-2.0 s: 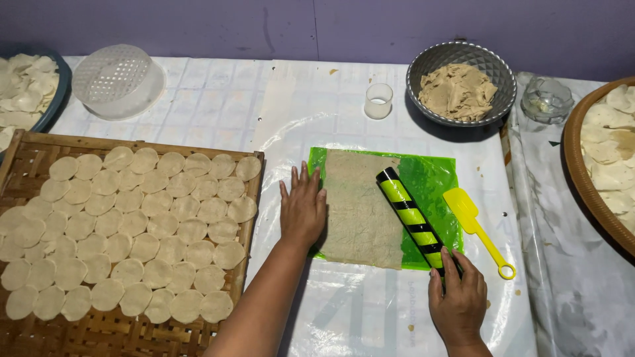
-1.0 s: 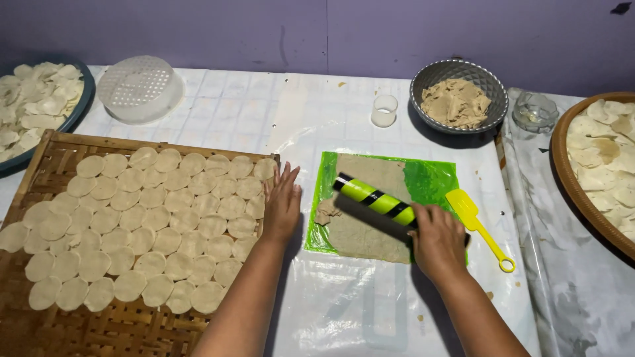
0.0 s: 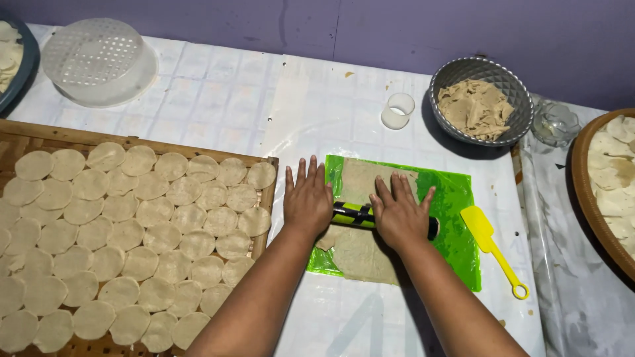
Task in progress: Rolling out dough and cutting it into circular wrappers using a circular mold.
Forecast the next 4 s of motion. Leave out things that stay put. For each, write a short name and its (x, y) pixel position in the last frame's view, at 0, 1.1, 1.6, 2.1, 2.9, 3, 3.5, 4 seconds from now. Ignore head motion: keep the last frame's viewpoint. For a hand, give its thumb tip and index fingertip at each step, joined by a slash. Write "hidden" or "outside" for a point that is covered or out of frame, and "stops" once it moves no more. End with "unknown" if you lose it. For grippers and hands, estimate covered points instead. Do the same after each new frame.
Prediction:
green and black striped rolling pin: (369, 217) (368, 209) (368, 172) (371, 160) (364, 233) (364, 237) (365, 246) (368, 275)
left hand: (329, 185)/(319, 164) (326, 196)/(316, 171) (330, 139)/(319, 123) (318, 121)/(305, 105) (317, 205)/(310, 176) (318, 215)/(310, 186) (320, 203)/(305, 179) (327, 271)/(314, 237)
right hand: (373, 198)/(381, 180) (354, 219)/(370, 187) (362, 148)/(369, 129) (377, 180)/(378, 159) (367, 215)/(368, 190) (367, 225)/(369, 199) (366, 208)/(371, 186) (368, 274)/(373, 237)

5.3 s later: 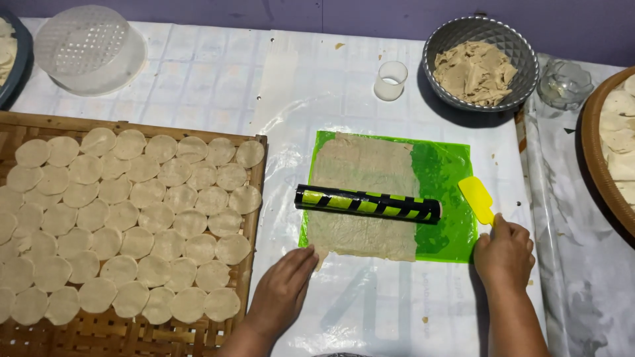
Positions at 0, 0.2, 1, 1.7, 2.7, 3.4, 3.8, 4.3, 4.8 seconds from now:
green and black striped rolling pin: (368, 203) (368, 203) (368, 203) (368, 203) (368, 203) (363, 173) (364, 149) (367, 148) (368, 143)
yellow plastic spatula: (490, 219) (491, 224) (355, 249) (504, 238) (480, 247) (477, 237) stops
left hand: (308, 275)/(315, 255) (311, 278)/(314, 261) (322, 277)/(308, 260) (322, 270)/(309, 253) (319, 148)/(316, 146) (314, 171)/(306, 151) (319, 122)/(309, 103) (313, 116)/(302, 93) (317, 96)/(298, 85)
right hand: (486, 237)/(505, 213) (494, 240)/(501, 218) (361, 258)/(354, 248) (503, 249)/(504, 242) (484, 252)/(497, 226) (359, 188)/(361, 160) (367, 131)/(373, 110) (364, 126)/(377, 109) (354, 157)/(371, 120)

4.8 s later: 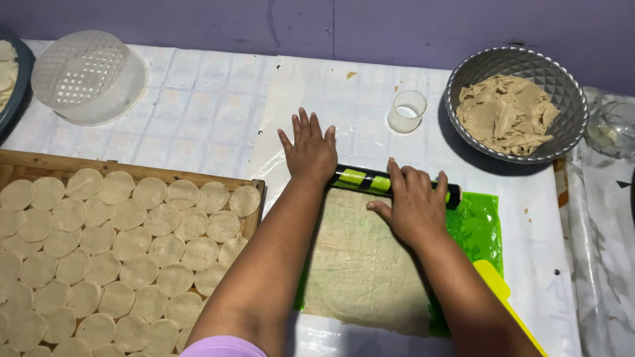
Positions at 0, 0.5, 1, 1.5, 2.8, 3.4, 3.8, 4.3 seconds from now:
green and black striped rolling pin: (387, 185) (418, 170) (436, 159) stops
yellow plastic spatula: (511, 306) (511, 306) (504, 313) (584, 146) (538, 140) (554, 131) (525, 256) (477, 277)
scooped lump of beige dough: hidden hidden hidden hidden (486, 136) (507, 119) (464, 241) (449, 250)
left hand: (331, 129)/(311, 114) (346, 224)/(332, 197) (359, 282)/(345, 244) (361, 277)/(341, 238) (476, 146)/(482, 122) (504, 131)/(511, 95) (444, 266)/(466, 250) (436, 265)/(455, 238)
right hand: (371, 202)/(392, 161) (441, 195)/(450, 164) (497, 306)/(514, 304) (569, 139)/(566, 138) (507, 138)/(507, 147) (525, 124)/(523, 139) (504, 250)/(499, 247) (465, 283)/(458, 248)

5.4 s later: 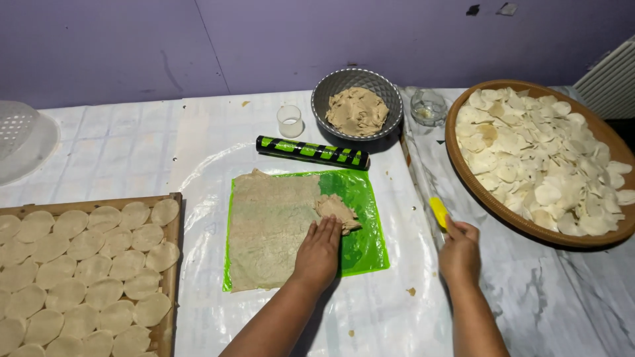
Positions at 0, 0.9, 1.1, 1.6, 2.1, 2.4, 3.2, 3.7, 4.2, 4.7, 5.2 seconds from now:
green and black striped rolling pin: (313, 153) (320, 157) (319, 154) (328, 209) (326, 218) (325, 202) (333, 236) (325, 204) (330, 213) (329, 228) (332, 240)
yellow plastic spatula: (449, 230) (511, 263) (506, 250) (497, 258) stops
left hand: (329, 244)/(337, 219) (300, 159)/(304, 144) (295, 161)/(301, 148) (327, 225)/(320, 199) (315, 206)/(307, 191) (308, 176)/(298, 156) (312, 238)/(301, 211) (303, 182)/(293, 161) (305, 188)/(288, 164) (298, 206)/(284, 175) (305, 207)/(278, 185)
right hand: (447, 236)/(444, 217) (518, 272)/(517, 271) (480, 246)/(482, 246) (355, 198)/(364, 178) (356, 202)/(366, 180) (347, 171)/(350, 148) (351, 235)/(364, 205) (337, 176)/(344, 154) (347, 182)/(353, 166) (348, 192)/(354, 171) (354, 201)/(363, 180)

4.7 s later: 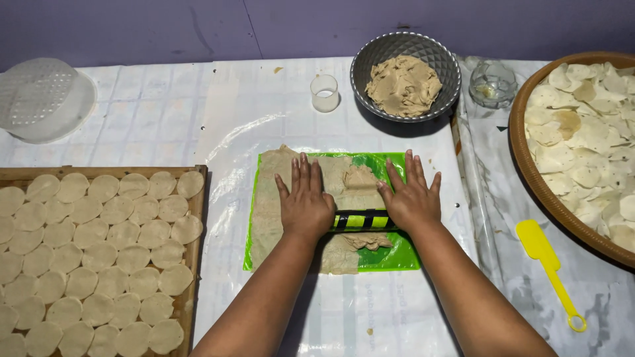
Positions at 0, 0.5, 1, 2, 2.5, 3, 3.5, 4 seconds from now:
green and black striped rolling pin: (355, 221) (358, 232) (356, 244) (357, 295) (360, 278) (358, 249) (357, 254) (358, 289)
left hand: (324, 195)/(312, 161) (331, 197)/(305, 171) (319, 216)/(306, 186) (317, 307)/(316, 278) (326, 283)/(319, 253) (323, 226)/(313, 198) (326, 233)/(316, 208) (327, 300)/(321, 267)
right hand: (380, 183)/(389, 159) (386, 193)/(398, 170) (379, 208)/(387, 185) (388, 310)/(402, 272) (393, 287)/(406, 252) (383, 220)/(393, 190) (384, 227)/(395, 198) (378, 303)/(392, 260)

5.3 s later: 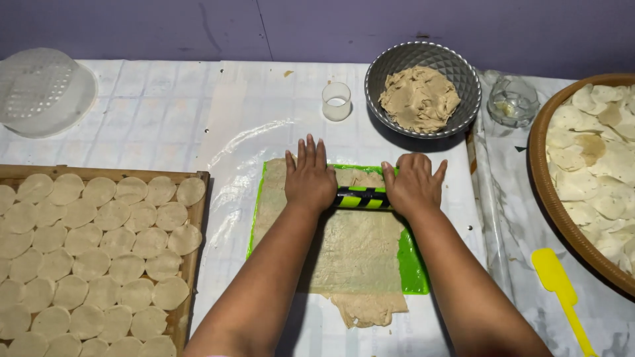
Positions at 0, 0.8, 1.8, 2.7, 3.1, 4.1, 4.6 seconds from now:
green and black striped rolling pin: (361, 198) (362, 200) (361, 184) (364, 173) (358, 192) (361, 162) (353, 195)
left hand: (331, 164)/(319, 139) (331, 166)/(318, 138) (324, 161)/(313, 139) (324, 135)/(311, 119) (327, 191)/(320, 170) (323, 128)/(313, 114) (319, 181)/(312, 159)
right hand: (385, 165)/(402, 162) (382, 165)/(399, 143) (389, 164)/(397, 157) (391, 185)/(393, 162) (384, 210)/(394, 185) (386, 183)/(397, 159) (371, 196)/(394, 165)

